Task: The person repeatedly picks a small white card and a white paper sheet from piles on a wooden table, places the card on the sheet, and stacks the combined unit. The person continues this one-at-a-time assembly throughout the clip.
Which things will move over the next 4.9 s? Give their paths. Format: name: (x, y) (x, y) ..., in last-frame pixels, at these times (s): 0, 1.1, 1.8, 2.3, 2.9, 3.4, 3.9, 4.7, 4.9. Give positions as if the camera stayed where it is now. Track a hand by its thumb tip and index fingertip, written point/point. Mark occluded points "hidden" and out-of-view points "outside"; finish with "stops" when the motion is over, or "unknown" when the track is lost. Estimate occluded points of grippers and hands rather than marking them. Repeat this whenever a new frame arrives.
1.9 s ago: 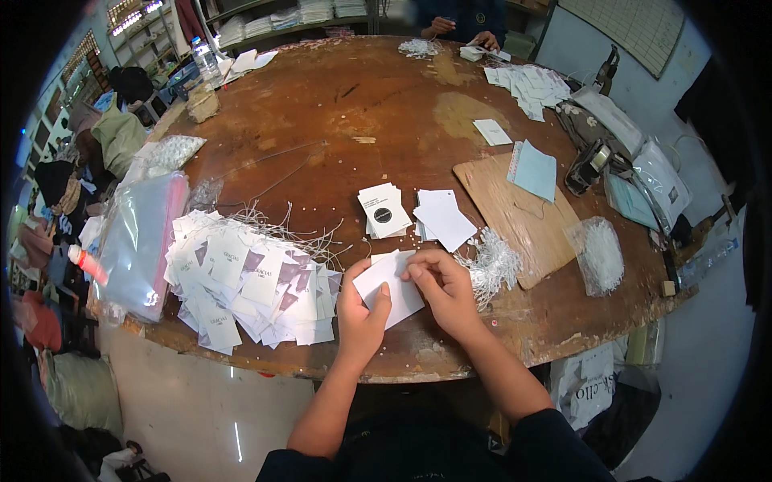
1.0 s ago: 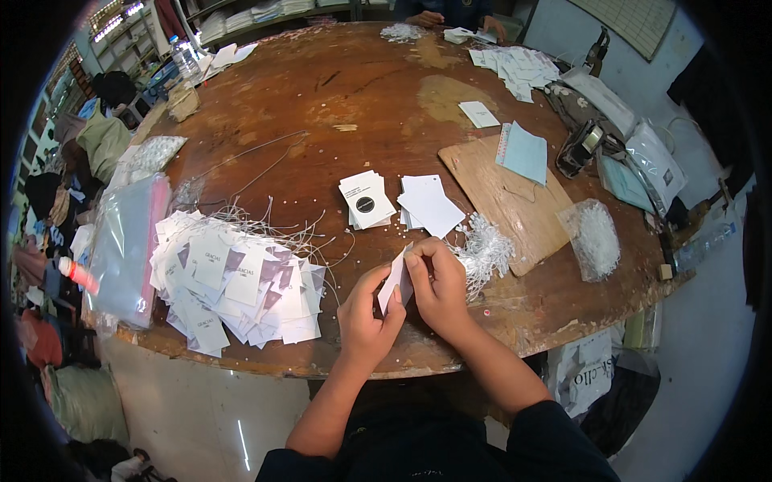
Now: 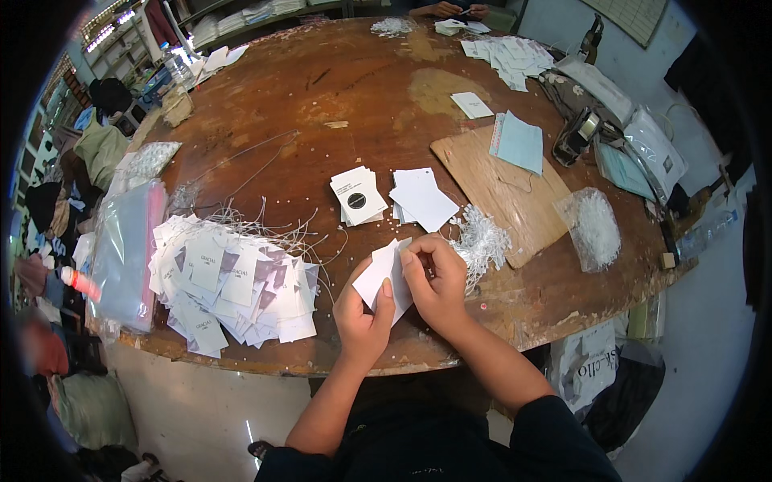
white paper tag set: (385, 277) (263, 250) hidden hidden hidden hidden hidden hidden hidden
small card with black circle: (357, 196) (357, 196) (361, 195) (365, 189) (365, 176) (368, 171) (375, 170) (372, 171) (363, 165)
white paper sheet: (425, 201) (425, 201) (420, 197) (423, 186) (387, 206) (391, 199) stops
left hand: (386, 284)/(371, 258) (281, 275)/(275, 253) (376, 225)/(351, 181) (382, 216)/(358, 163) (391, 199)/(355, 158) (362, 189)/(377, 167) (389, 197)/(383, 169) (385, 196)/(378, 168) (376, 191)/(363, 166)
right hand: (405, 255)/(408, 256) (447, 206)/(446, 218) (428, 229)/(443, 210) (434, 221)/(451, 200) (399, 251)/(413, 211) (400, 246)/(415, 209) (402, 243)/(417, 208) (401, 243)/(416, 207) (441, 223)/(455, 192)

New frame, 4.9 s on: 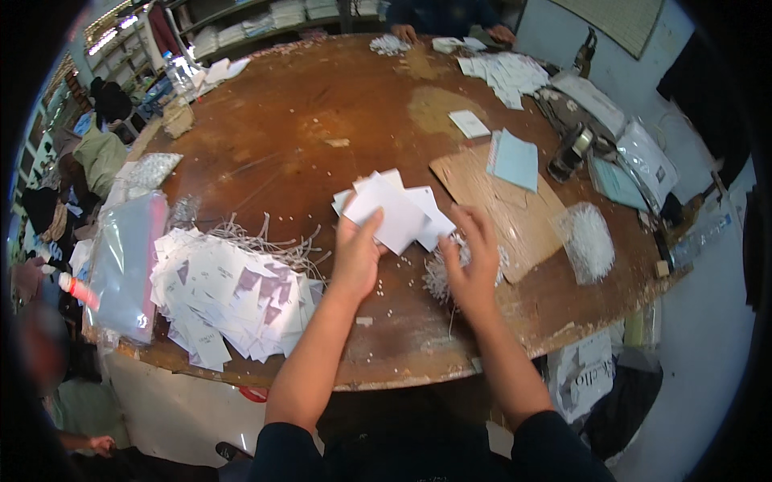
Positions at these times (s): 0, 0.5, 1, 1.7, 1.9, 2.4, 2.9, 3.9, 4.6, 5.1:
small card with black circle: (365, 184) (394, 233) (379, 266) (359, 273) (362, 275) (373, 284) (379, 299) hidden hidden hidden
white paper sheet: (388, 214) (382, 271) (369, 298) (371, 302) (368, 304) (371, 303) (397, 332) hidden hidden hidden
small card with black circle: (341, 201) (341, 201) (341, 201) (341, 201) (341, 201) (341, 201) (341, 201) (366, 214) (349, 198) (356, 196)
white paper sheet: (432, 214) (432, 214) (432, 214) (432, 214) (432, 214) (432, 214) (432, 214) (419, 213) (395, 212) (380, 220)
white tag string: hidden hidden (464, 283) (387, 276) (382, 272) (384, 269) (407, 278) hidden hidden hidden
left hand: (378, 210)/(365, 185) (374, 262)/(362, 230) (362, 293)/(350, 267) (368, 301)/(352, 275) (371, 303)/(357, 277) (376, 309)/(365, 285) (380, 330)/(393, 317) (374, 243)/(353, 194) (362, 219)/(327, 178) (350, 210)/(364, 190)
right hand: (441, 241)/(454, 211) (460, 332)/(447, 322) (467, 292)/(465, 285) (389, 283)/(388, 281) (386, 277)/(389, 277) (386, 278)/(389, 276) (408, 255)/(409, 266) (424, 241)/(439, 219) (404, 250)/(417, 215) (394, 259)/(400, 220)

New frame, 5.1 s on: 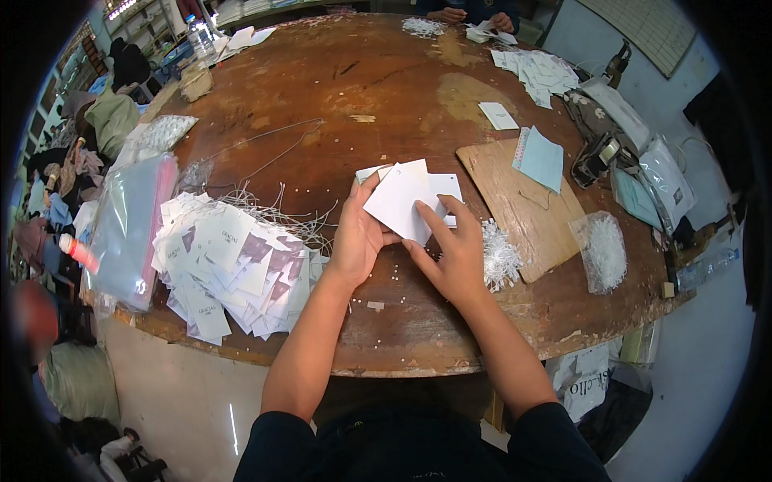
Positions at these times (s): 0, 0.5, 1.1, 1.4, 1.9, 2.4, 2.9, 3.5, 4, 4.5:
small card with black circle: (386, 174) (391, 171) (390, 172) (383, 170) (374, 164) (435, 218) (462, 247) (421, 234) (421, 234) (416, 249)
white paper sheet: (402, 202) (406, 201) (406, 201) (401, 202) (396, 200) (419, 255) (445, 286) (410, 266) (406, 267) (413, 276)
white tag string: hidden hidden hidden hidden (496, 221) (521, 204) (417, 219) (485, 222) (426, 242) (428, 241)
left hand: (373, 188)/(390, 169) (398, 202)/(384, 173) (398, 201)/(385, 174) (390, 198)/(377, 172) (385, 195)/(371, 165) (403, 244)/(393, 207) (428, 273)/(428, 238) (396, 262)/(383, 230) (397, 269)/(387, 240) (409, 279)/(402, 248)
right hand: (412, 244)/(424, 205) (414, 242)/(427, 203) (412, 241)/(424, 202) (427, 232)/(444, 198) (496, 222)/(499, 221) (525, 205)/(518, 202) (425, 252)/(420, 215) (492, 244)/(501, 259) (427, 248)/(430, 245) (429, 249)/(433, 247)

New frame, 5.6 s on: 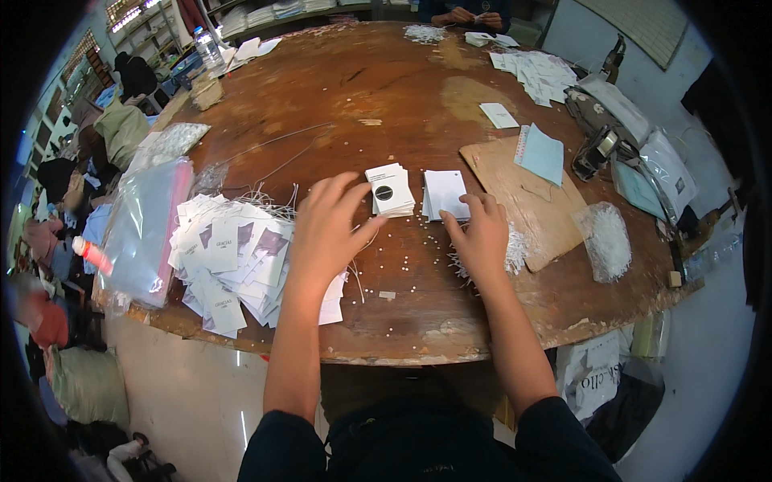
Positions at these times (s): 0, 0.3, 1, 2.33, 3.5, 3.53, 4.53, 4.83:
small card with black circle: (388, 189) (392, 189) (396, 195) (408, 197) (418, 213) (419, 211) (410, 198) (409, 199)
white paper sheet: (445, 193) (448, 191) (452, 190) (435, 201) (435, 215) stops
left hand: (376, 221)/(363, 186) (403, 215)/(386, 171) (413, 227)/(394, 167) (417, 200)/(389, 163) (419, 205)/(425, 200) (418, 204)/(424, 200) (419, 200)/(415, 212) (419, 200)/(421, 209)
right hand: (446, 215)/(464, 202) (436, 222)/(461, 207) (442, 224)/(461, 209) (436, 225)/(441, 220) (425, 234)/(441, 221) (426, 232)/(442, 222) (450, 216)/(448, 213) (458, 211)/(451, 208)

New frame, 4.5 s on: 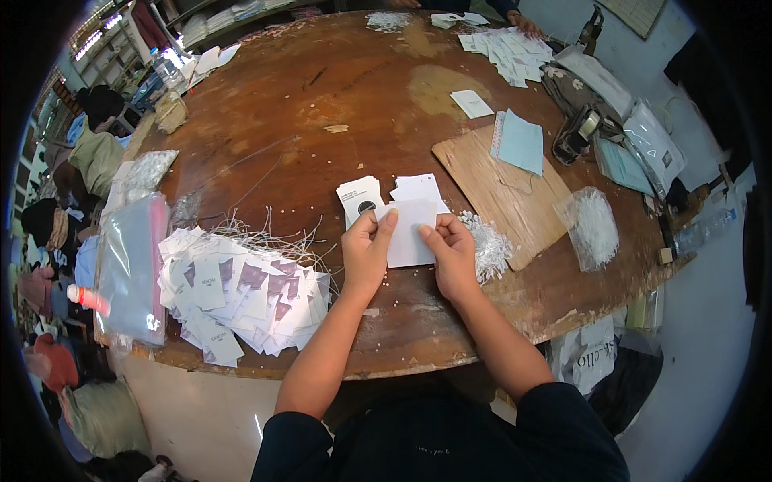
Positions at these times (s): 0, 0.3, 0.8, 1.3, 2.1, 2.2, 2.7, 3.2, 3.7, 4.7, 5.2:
small card with black circle: (382, 213) (382, 214) (384, 214) (380, 216) (413, 267) (442, 286) (376, 240) (378, 249) (378, 258) (361, 280) hidden
white paper sheet: (409, 234) (412, 235) (412, 236) (407, 236) (406, 305) (411, 308) (376, 281) (376, 287) (379, 289) (386, 308) hidden
white tag string: hidden hidden hidden hidden (449, 231) (387, 268) (451, 244) (395, 257) (394, 256) (408, 251) hidden
left hand: (392, 213)/(391, 224) (392, 213)/(396, 219) (394, 215)/(397, 224) (401, 224)/(401, 219) (397, 286)/(403, 272) (405, 288)/(414, 274) (363, 266)/(363, 253) (369, 274)/(366, 265) (378, 279)/(374, 269) (362, 303)/(366, 290) (348, 240)/(317, 207)
right hand: (426, 225)/(424, 221) (433, 219)/(426, 216) (427, 222)/(421, 217) (442, 219)/(437, 216) (456, 238)/(455, 233) (427, 262)/(422, 253) (466, 242)/(468, 260) (401, 259)/(401, 254) (399, 264)/(404, 256) (422, 223)/(429, 221) (418, 232)/(435, 214)

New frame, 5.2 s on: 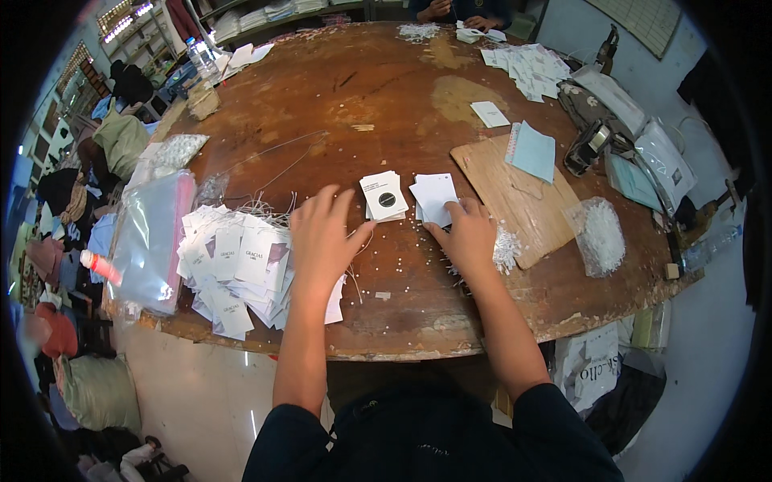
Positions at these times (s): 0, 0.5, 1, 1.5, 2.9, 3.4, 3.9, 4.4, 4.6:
small card with black circle: (384, 195) (387, 191) (359, 184) (376, 204) (364, 180) (373, 179) (385, 186) (381, 186) (379, 186)
white paper sheet: (434, 198) (444, 194) (440, 191) (418, 185) (385, 204) (386, 210) (399, 221) (398, 219) (393, 217)
white tag string: hidden hidden hidden hidden hidden (496, 212) (498, 176) (427, 209) (475, 195)
left hand: (367, 226)/(341, 194) (394, 223)/(371, 174) (372, 200)/(353, 174) (365, 196)/(335, 170) (372, 199)/(357, 177) (379, 205)/(365, 185) (393, 209)/(382, 189) (388, 210)/(381, 186) (387, 209)/(375, 187)
right hand: (433, 227)/(450, 212) (436, 223)/(448, 207) (434, 219)/(449, 200) (419, 229)/(431, 200) (433, 224)/(442, 195) (491, 203)/(494, 205) (486, 181)/(485, 181) (431, 208)/(427, 212) (491, 185)/(488, 197)

